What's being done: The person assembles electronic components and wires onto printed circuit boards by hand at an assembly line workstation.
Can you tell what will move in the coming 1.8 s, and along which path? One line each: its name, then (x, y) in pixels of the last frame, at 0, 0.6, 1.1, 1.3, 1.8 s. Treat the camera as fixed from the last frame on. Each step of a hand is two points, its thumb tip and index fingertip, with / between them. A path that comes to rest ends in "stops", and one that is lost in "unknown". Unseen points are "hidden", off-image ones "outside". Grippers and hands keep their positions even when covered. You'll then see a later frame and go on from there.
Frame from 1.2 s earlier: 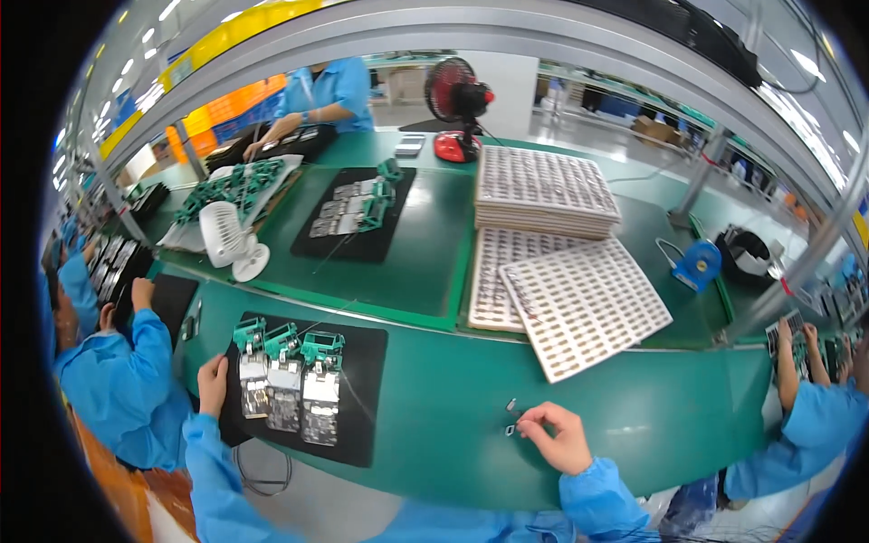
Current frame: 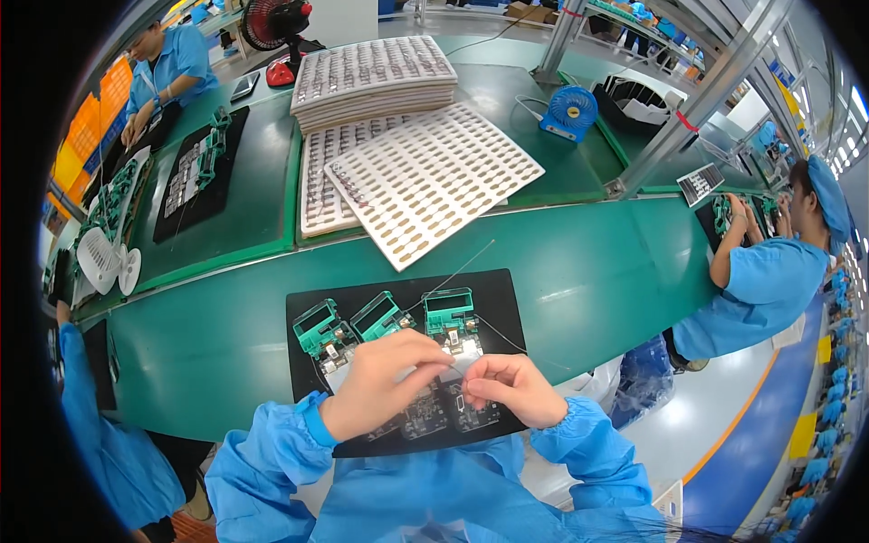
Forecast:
small flex cable components: (460, 394) (442, 349) (445, 352) (454, 354) (435, 376)
left hand: (435, 372)/(445, 356) (427, 327)/(434, 319) (419, 346)/(438, 322) (405, 349)/(430, 322) (318, 352)/(316, 302)
right hand: (470, 384)/(462, 386) (453, 350)/(454, 345) (461, 350)/(460, 341) (470, 350)/(468, 344) (445, 368)/(443, 360)

